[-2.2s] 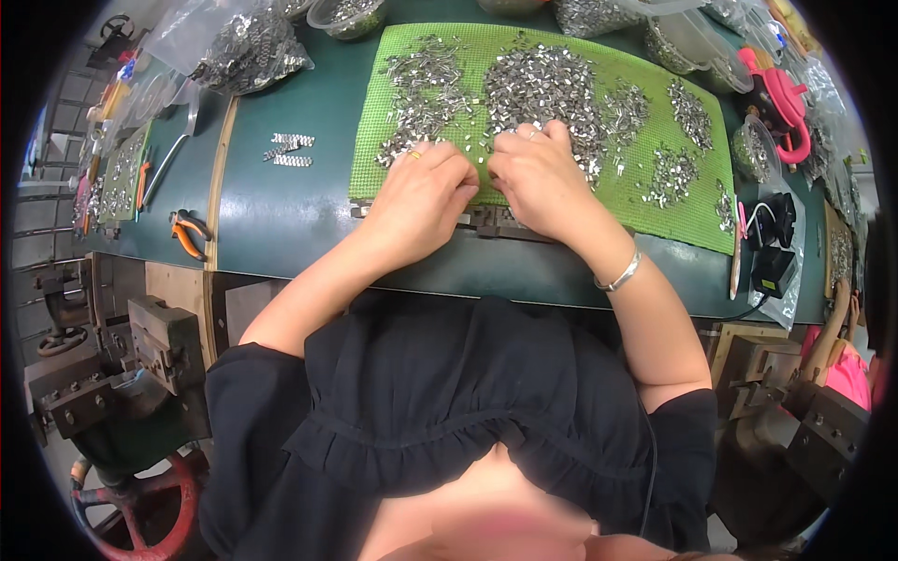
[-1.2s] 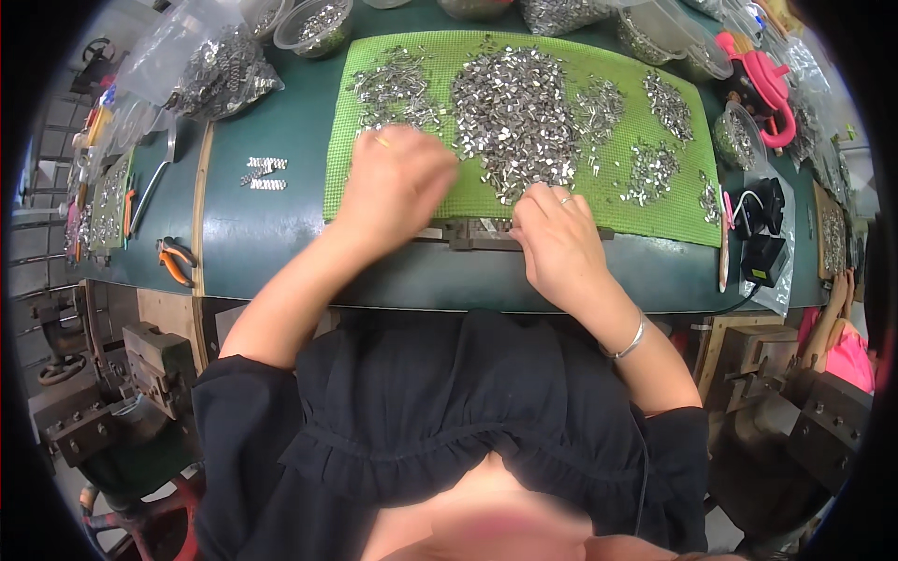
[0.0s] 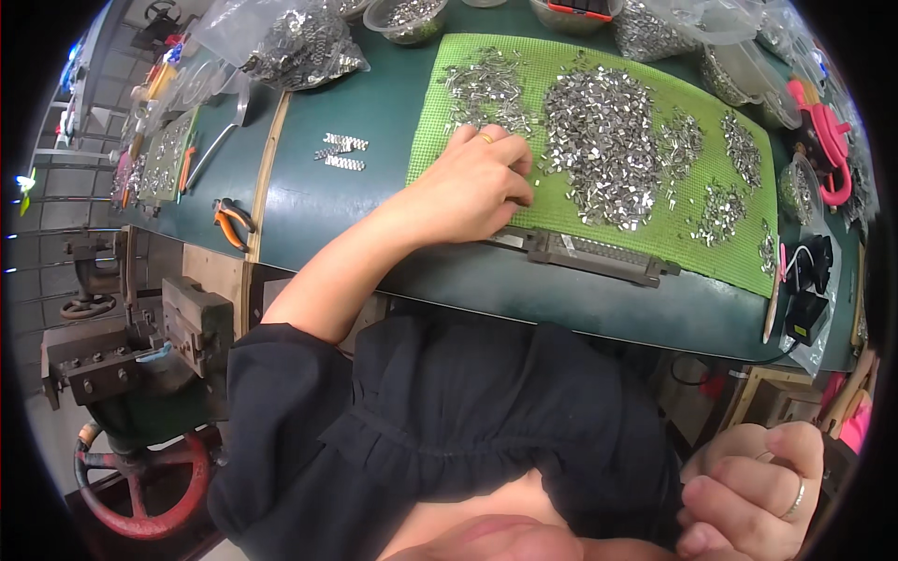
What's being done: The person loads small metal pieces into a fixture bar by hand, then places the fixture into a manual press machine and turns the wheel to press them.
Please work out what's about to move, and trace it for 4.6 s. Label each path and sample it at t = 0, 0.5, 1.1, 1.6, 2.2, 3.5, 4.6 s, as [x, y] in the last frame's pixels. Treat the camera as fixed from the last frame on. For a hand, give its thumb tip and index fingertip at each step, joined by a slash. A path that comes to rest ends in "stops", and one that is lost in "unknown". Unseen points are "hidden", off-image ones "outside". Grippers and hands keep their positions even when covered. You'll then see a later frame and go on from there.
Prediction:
left hand: [510, 209]/[518, 200] [523, 208]/[527, 201] [491, 201]/[491, 195] [490, 210]/[487, 203] [495, 211]/[492, 204] [502, 151]/[509, 142] [486, 179]/[481, 172]
right hand: [689, 528]/[684, 521] [606, 534]/[596, 515] [593, 232]/[601, 226] [545, 182]/[546, 182] [544, 185]/[543, 184] [591, 235]/[591, 230] [535, 169]/[524, 167]

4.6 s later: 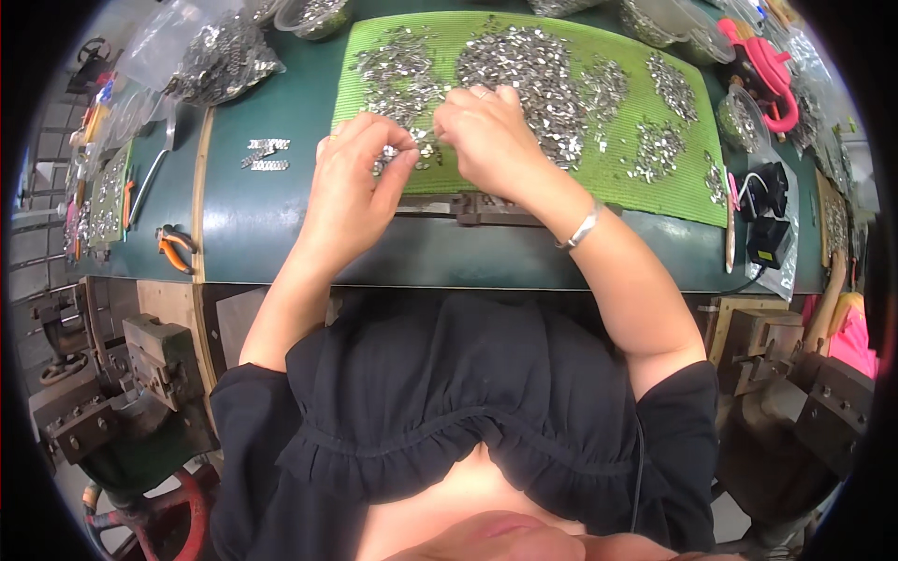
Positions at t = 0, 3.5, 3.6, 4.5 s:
right hand: [457, 138]/[447, 137] [578, 175]/[572, 178] [573, 177]/[566, 179] [559, 204]/[562, 198]

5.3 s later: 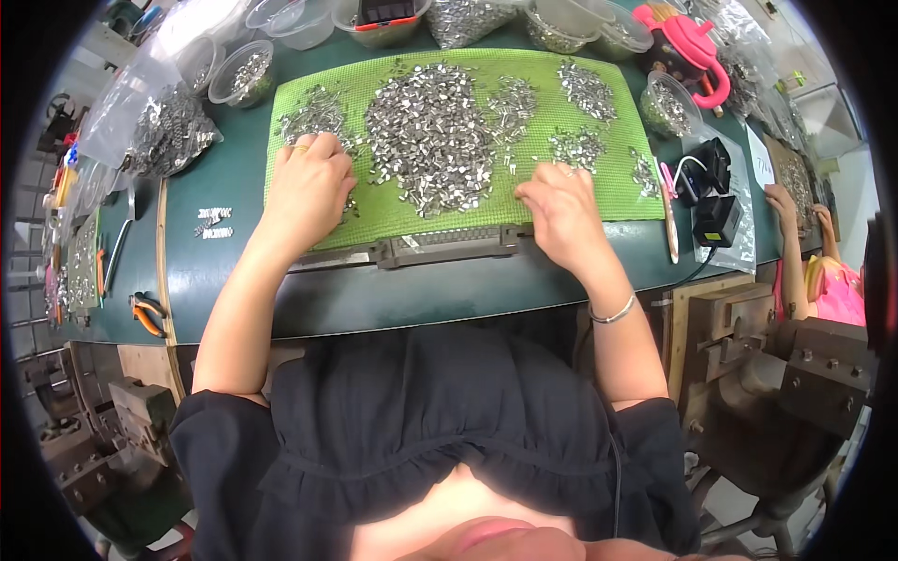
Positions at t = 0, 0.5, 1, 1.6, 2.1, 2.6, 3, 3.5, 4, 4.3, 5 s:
left hand: [346, 185]/[343, 181] [378, 211]/[377, 206] [445, 246]/[448, 236] [474, 207]/[482, 198] [512, 200]/[518, 193] [514, 202]/[523, 194] [512, 196]/[522, 196] [515, 196]/[517, 194] [507, 198]/[509, 192] [456, 243]/[458, 236] [518, 157]/[522, 151]
right hand: [530, 198]/[523, 200] [524, 195]/[524, 200] [481, 241]/[476, 232] [522, 225]/[523, 218] [630, 197]/[630, 183] [570, 200]/[564, 194] [563, 199]/[565, 204] [569, 219]/[563, 214] [553, 218]/[549, 214] [502, 242]/[495, 232] [492, 236]/[489, 234]

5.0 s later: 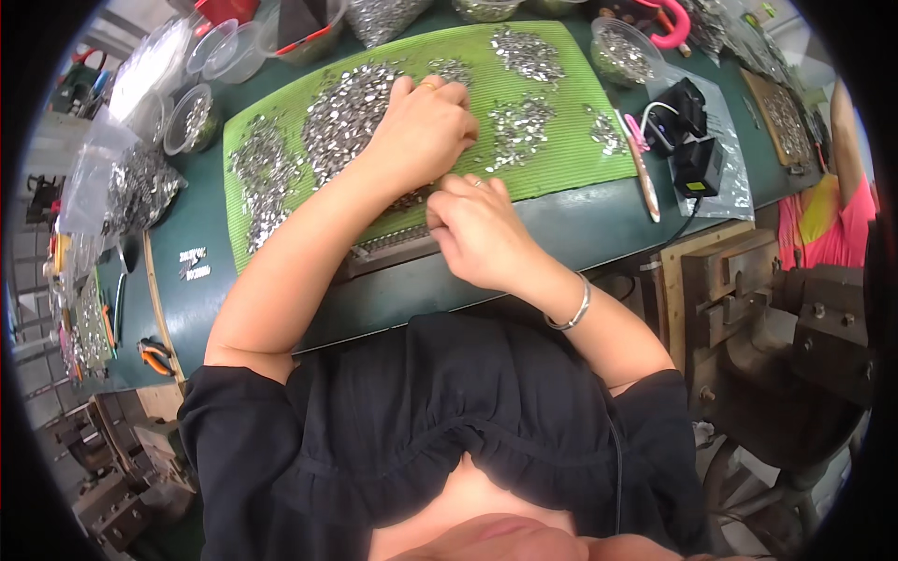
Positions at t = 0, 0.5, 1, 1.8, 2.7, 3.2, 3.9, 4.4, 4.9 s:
left hand: [463, 140]/[466, 134] [456, 169]/[453, 164] [421, 237]/[419, 230] [389, 265]/[385, 216] [379, 239]/[381, 232] [383, 243]/[395, 237] [354, 228]/[355, 219] [384, 249]/[380, 235] [374, 217]/[376, 208]
right hand: [446, 228]/[442, 227] [597, 116]/[598, 114] [597, 111]/[602, 113] [527, 193]/[529, 194] [456, 224]/[461, 224] [460, 242]/[460, 215] [432, 221]/[424, 212] [412, 208]/[417, 212] [425, 244]/[417, 231]

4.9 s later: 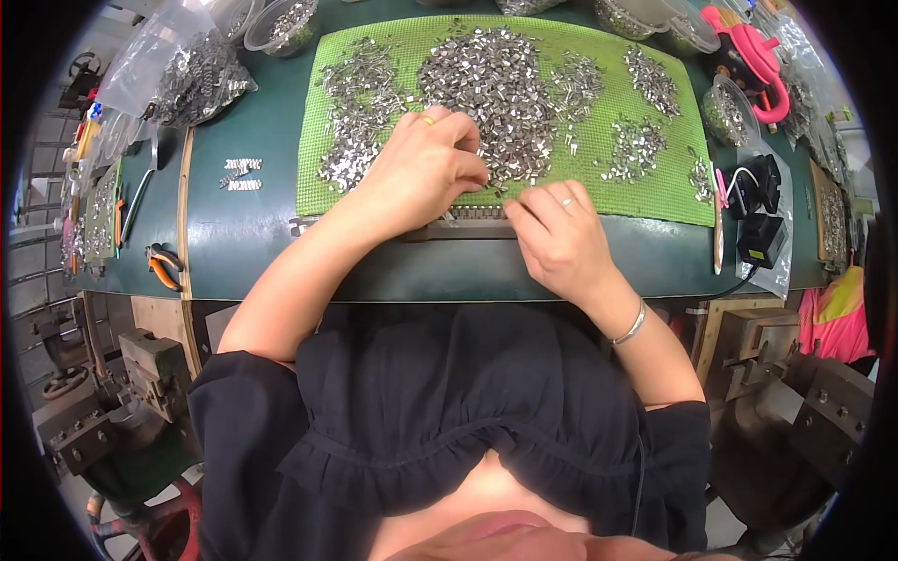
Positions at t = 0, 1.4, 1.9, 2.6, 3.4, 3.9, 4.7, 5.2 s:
left hand: [471, 183]/[477, 174] [448, 177]/[449, 171] [459, 177]/[450, 172] [453, 194]/[454, 186] [482, 221]/[484, 206] [492, 182]/[495, 177] [483, 209]/[486, 209] [483, 222]/[488, 216]
right hand: [518, 227]/[515, 212] [508, 217]/[505, 207] [511, 214]/[510, 211] [518, 186]/[515, 189] [540, 194]/[539, 188] [528, 179]/[532, 186] [534, 189]/[535, 187] [533, 182]/[540, 188]

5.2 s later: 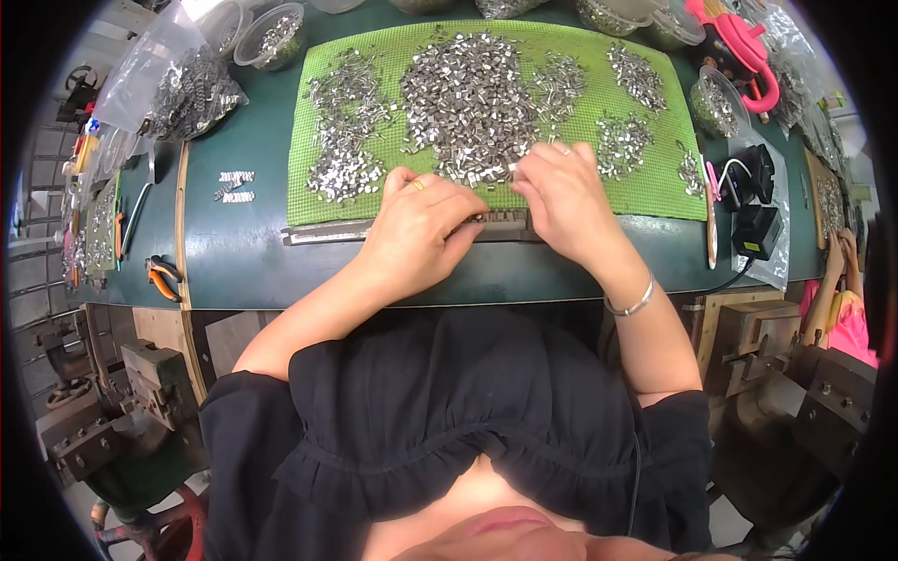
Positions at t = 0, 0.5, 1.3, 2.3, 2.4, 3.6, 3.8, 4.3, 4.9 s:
dark metal fixture bar: [498, 226] [498, 226] [498, 226] [458, 228] [457, 228] [468, 221] [483, 222] stops
long thin steel tray strip: [328, 233] [328, 233] [328, 233] [342, 230] [343, 230] [489, 237] [503, 242] stops
left hand: [469, 225]/[473, 219] [469, 217]/[473, 213] [463, 216]/[462, 209] [324, 240]/[297, 223] [324, 240]/[296, 223] [468, 250]/[477, 208] [518, 221]/[519, 185] [543, 144]/[539, 139] [489, 226]/[489, 221]
right hand: [518, 183]/[525, 188] [527, 229]/[523, 213] [509, 218]/[511, 213] [490, 220]/[508, 204] [487, 221]/[508, 203] [557, 153]/[561, 144] [554, 155]/[561, 155] [562, 189]/[564, 190] [523, 230]/[525, 230]

